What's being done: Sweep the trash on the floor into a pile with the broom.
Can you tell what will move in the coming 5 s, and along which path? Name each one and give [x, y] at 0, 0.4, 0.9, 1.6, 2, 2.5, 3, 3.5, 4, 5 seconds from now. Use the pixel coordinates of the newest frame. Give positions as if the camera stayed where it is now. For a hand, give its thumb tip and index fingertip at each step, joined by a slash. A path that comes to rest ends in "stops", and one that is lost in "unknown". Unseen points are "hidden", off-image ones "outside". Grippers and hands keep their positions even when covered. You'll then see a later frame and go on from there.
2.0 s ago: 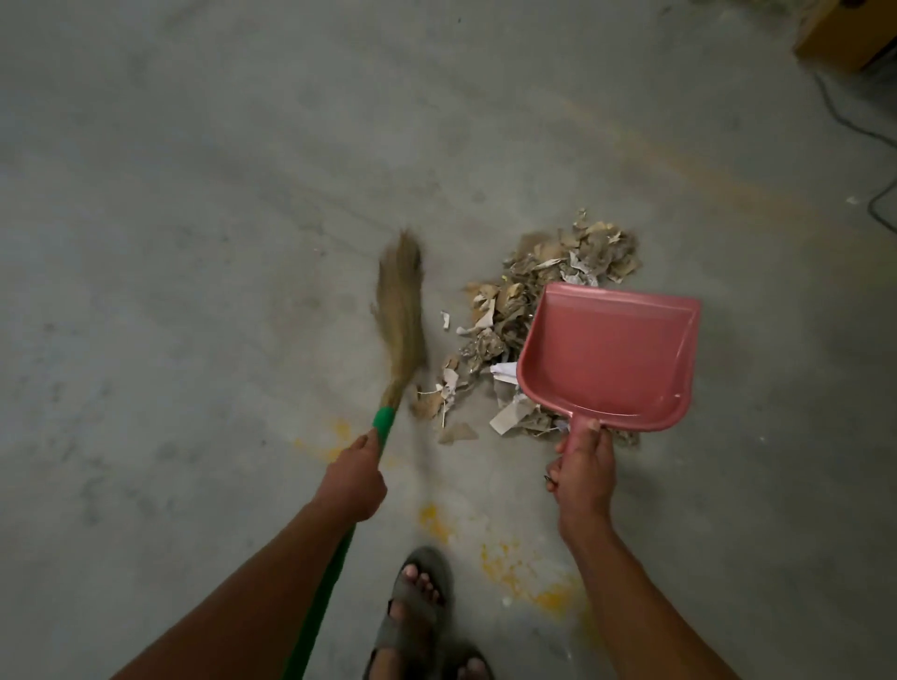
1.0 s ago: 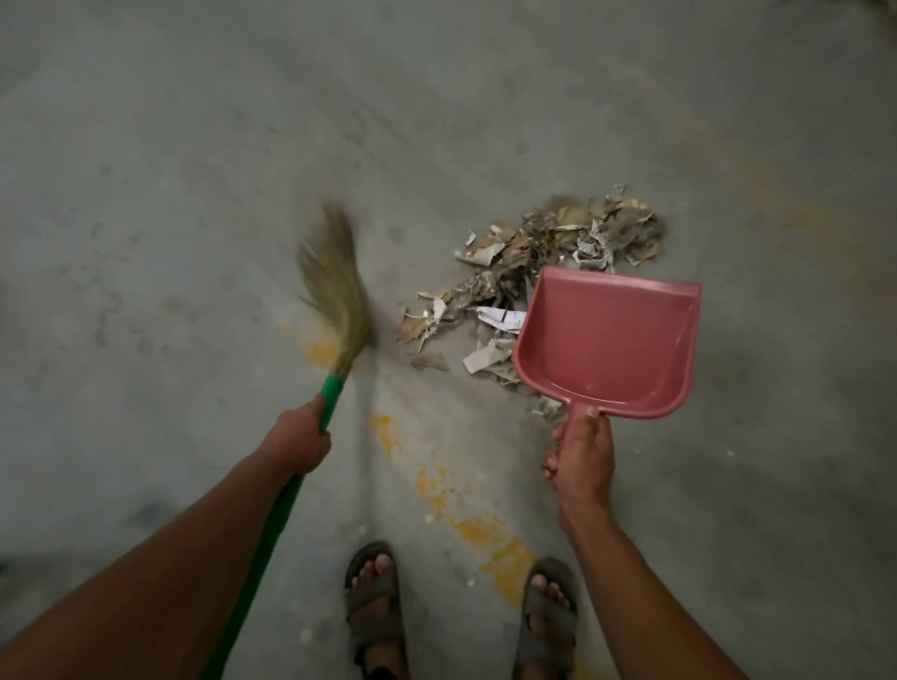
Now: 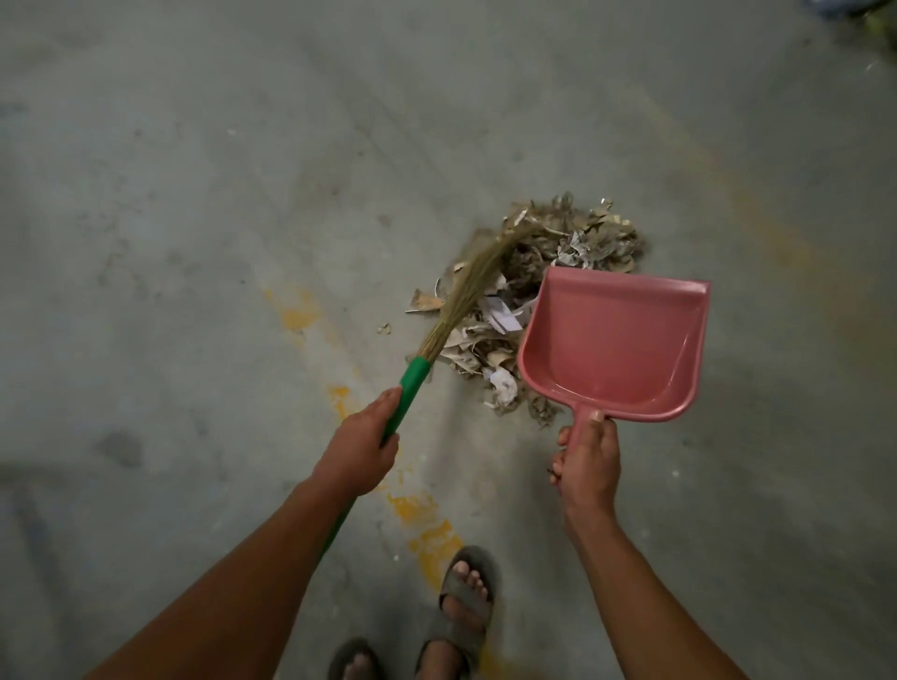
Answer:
grass broom with green handle: [418, 367] [354, 411] [449, 481] [529, 466] [607, 526] [564, 453] [529, 574] [467, 491] [438, 514] [634, 394]
pink plastic dustpan: [614, 345] [602, 366] [636, 441] [728, 450] [829, 427] [828, 466] [825, 466] [734, 523] [674, 514] [728, 416]
pile of paper and plastic scraps: [526, 285] [514, 297] [529, 329] [585, 345] [624, 332] [649, 335] [641, 354] [569, 344] [543, 329] [544, 282]
left hand: [394, 435]/[395, 385] [357, 482]/[336, 437] [457, 539]/[438, 504] [529, 543]/[507, 484] [592, 614]/[583, 544] [544, 522]/[541, 464] [472, 633]/[496, 565] [427, 538]/[447, 496] [393, 581]/[405, 507] [639, 454]/[624, 438]
right hand: [598, 412]/[572, 428] [590, 435]/[566, 446] [627, 517]/[600, 532] [724, 525]/[695, 536] [819, 501]/[793, 522] [827, 539]/[807, 564] [829, 542]/[798, 561] [742, 602]/[713, 621] [682, 593]/[651, 610] [628, 440]/[647, 453]

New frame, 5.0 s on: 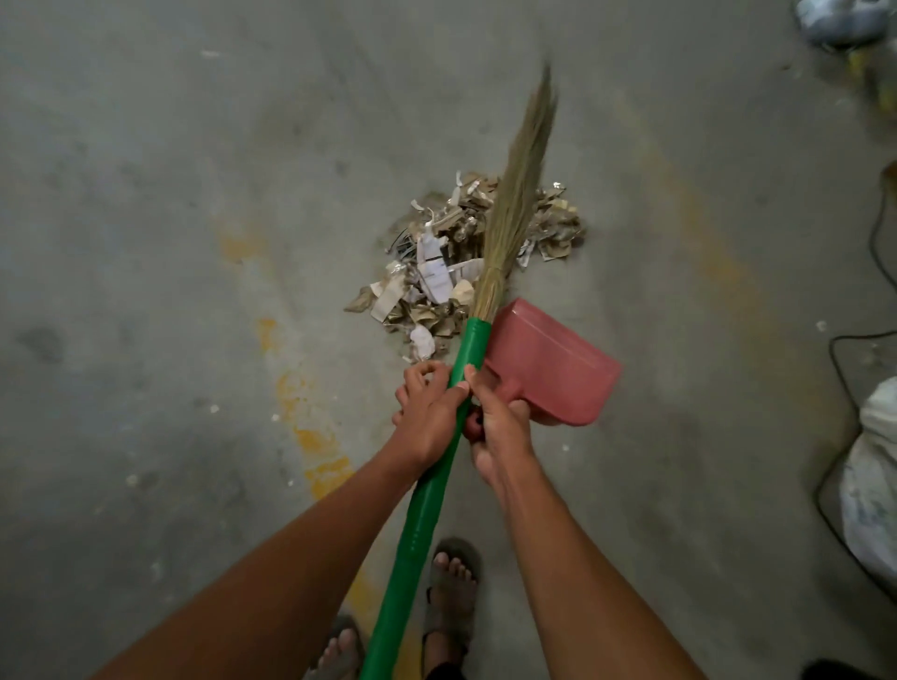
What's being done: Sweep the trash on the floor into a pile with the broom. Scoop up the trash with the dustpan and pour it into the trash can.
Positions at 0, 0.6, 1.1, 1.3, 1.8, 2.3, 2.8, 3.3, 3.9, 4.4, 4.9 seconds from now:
grass broom with green handle: [475, 334] [506, 328] [395, 280] [350, 307] [356, 343] [351, 341] [379, 306] [388, 332] [442, 314] [422, 311] [431, 306]
pink plastic dustpan: [549, 365] [580, 315] [521, 317] [484, 346] [427, 406] [440, 370] [461, 343] [466, 332] [486, 336] [491, 343] [515, 372]
pile of paper and plastic scraps: [465, 252] [465, 252] [465, 252] [465, 252] [465, 252] [465, 252] [480, 244] [478, 250] [481, 248] [486, 237] [486, 237]
left hand: [461, 383]/[465, 374] [548, 312]/[517, 280] [422, 266]/[404, 218] [368, 295]/[351, 254] [370, 332]/[355, 302] [363, 327]/[348, 299] [391, 297]/[381, 270] [391, 342]/[388, 312] [441, 322]/[448, 295] [427, 316]/[428, 286] [444, 301]/[442, 265]
right hand: [461, 374]/[477, 388] [468, 366]/[511, 363] [497, 354]/[482, 371] [472, 385]/[460, 403] [436, 435]/[430, 457] [447, 395]/[441, 418] [474, 369]/[467, 389] [476, 352]/[469, 369] [500, 359]/[493, 376] [504, 371]/[496, 389] [528, 414]/[517, 429]

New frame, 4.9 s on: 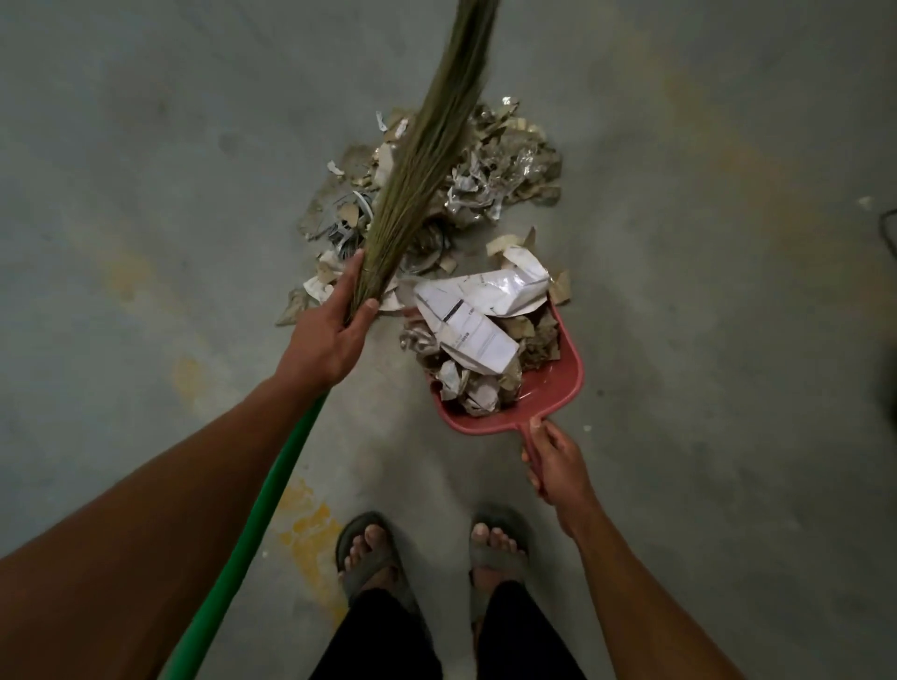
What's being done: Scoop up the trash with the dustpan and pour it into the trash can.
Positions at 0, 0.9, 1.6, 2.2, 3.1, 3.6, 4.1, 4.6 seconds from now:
grass broom with green handle: [357, 308] [670, 422] outside outside outside outside outside [752, 529]
pink plastic dustpan: [502, 365] [859, 504] outside outside outside outside outside outside
left hand: [374, 296]/[358, 243] [681, 433]/[680, 374] outside outside outside outside outside [768, 549]/[766, 476]
right hand: [533, 418]/[522, 442] [879, 598]/[835, 608] outside outside outside outside outside outside

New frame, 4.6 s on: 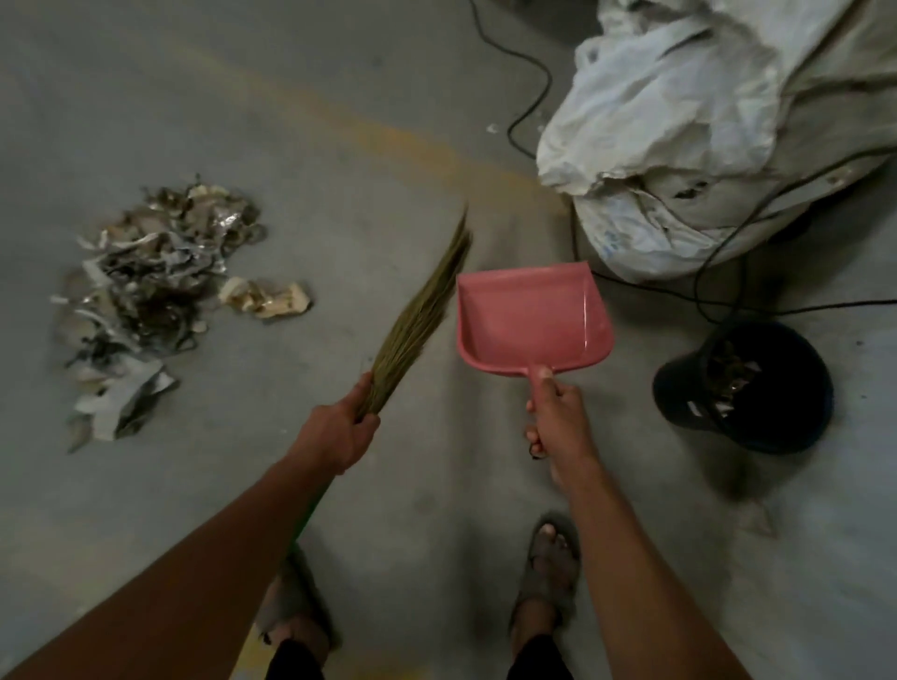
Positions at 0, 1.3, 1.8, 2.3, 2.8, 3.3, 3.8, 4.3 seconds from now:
grass broom with green handle: [367, 404] [20, 388] [86, 386] [77, 410] [148, 427] [113, 380] [138, 406] [80, 402]
pink plastic dustpan: [533, 321] [171, 365] [183, 354] [202, 360] [233, 366] [232, 370] [225, 361] [212, 363]
pile of paper and plastic scraps: [157, 287] [157, 287] [157, 287] [173, 264] [196, 265] [221, 263] [227, 261] [235, 255]
left hand: [377, 411]/[366, 365] [30, 378]/outside [88, 385]/[73, 374] [82, 409]/[59, 385] [152, 439]/[140, 409] [120, 381]/[96, 361] [138, 417]/[132, 390] [87, 394]/[61, 372]
right hand: [543, 366]/[536, 397] [202, 383]/[206, 400] [213, 356]/[218, 379] [231, 359]/[239, 376] [256, 370]/[263, 387] [265, 374]/[272, 391] [253, 363]/[259, 383] [249, 370]/[247, 392]

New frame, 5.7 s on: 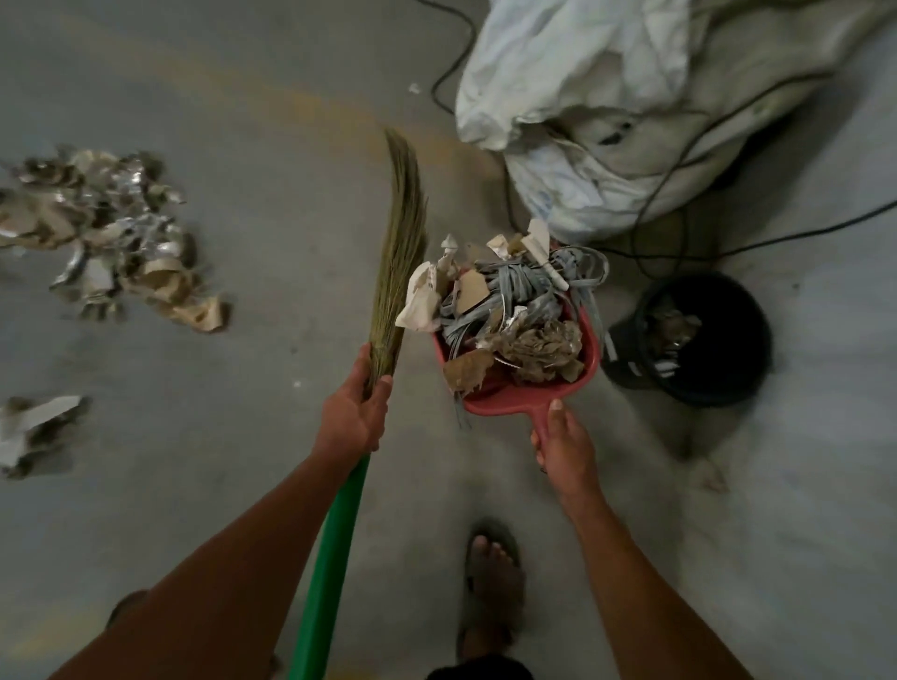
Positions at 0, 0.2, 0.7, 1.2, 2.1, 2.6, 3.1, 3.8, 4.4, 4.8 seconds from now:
grass broom with green handle: [376, 386] [478, 392] [603, 391] [627, 379] [635, 373] [627, 380] [622, 378] [615, 386] [620, 391] [612, 390]
pink plastic dustpan: [516, 351] [616, 366] [750, 386] [763, 369] [833, 370] outside [874, 307] [772, 326] [769, 326] [788, 330]
left hand: [389, 375]/[365, 341] [492, 389]/[468, 351] [616, 393]/[605, 347] [636, 382]/[625, 337] [646, 376]/[638, 329] [637, 379]/[625, 334] [634, 379]/[624, 333] [627, 385]/[615, 342] [631, 390]/[623, 348] [624, 391]/[615, 349]
right hand: [558, 399]/[535, 434] [653, 424]/[621, 451] [799, 439]/[758, 462] [831, 394]/[802, 429] outside outside [827, 353]/[839, 357] [752, 378]/[775, 381] [731, 381]/[753, 383] [755, 398]/[766, 406]

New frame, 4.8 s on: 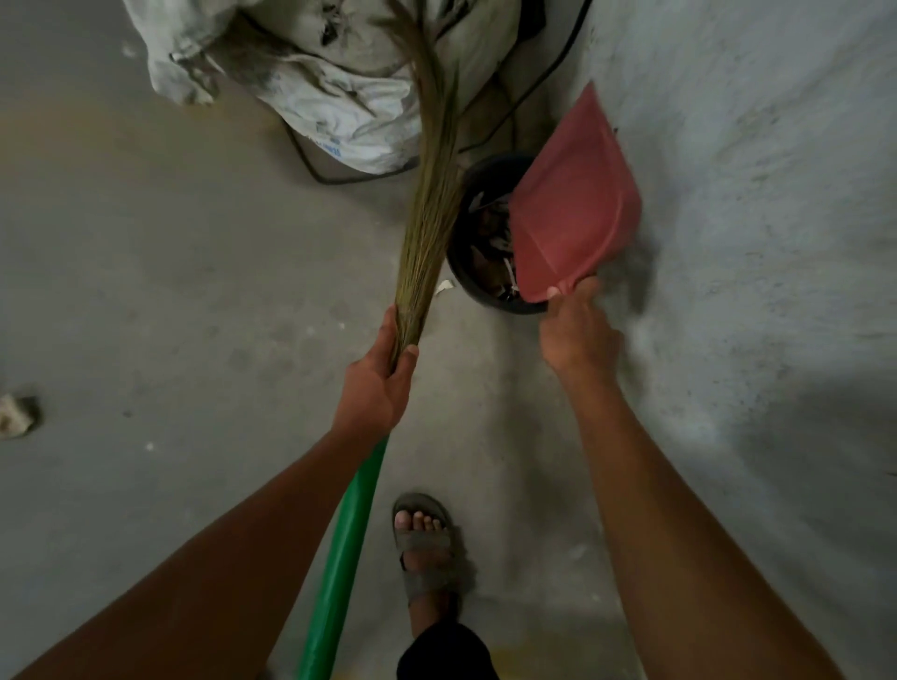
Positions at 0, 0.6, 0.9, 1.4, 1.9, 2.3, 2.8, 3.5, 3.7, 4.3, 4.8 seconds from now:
grass broom with green handle: [401, 348] [396, 357] [398, 366] [368, 394] [381, 452] [239, 498] [239, 467] outside outside outside outside
pink plastic dustpan: [573, 199] [601, 187] [580, 217] [604, 247] [527, 343] [431, 351] [316, 366] outside outside outside outside
pile of paper and plastic scraps: [13, 414] [13, 414] [13, 414] [13, 414] [13, 414] [13, 414] [13, 414] [13, 414] outside outside outside
left hand: [413, 345]/[390, 300] [407, 354]/[386, 309] [409, 359]/[387, 316] [383, 388]/[355, 341] [389, 451]/[373, 417] [243, 497]/[215, 474] [242, 468]/[225, 448] outside outside outside outside
right hand: [563, 291]/[584, 292] [562, 279]/[583, 276] [533, 299]/[547, 292] [564, 320]/[558, 336] [480, 422]/[476, 430] [405, 440]/[401, 441] [320, 449]/[321, 457] outside outside outside outside

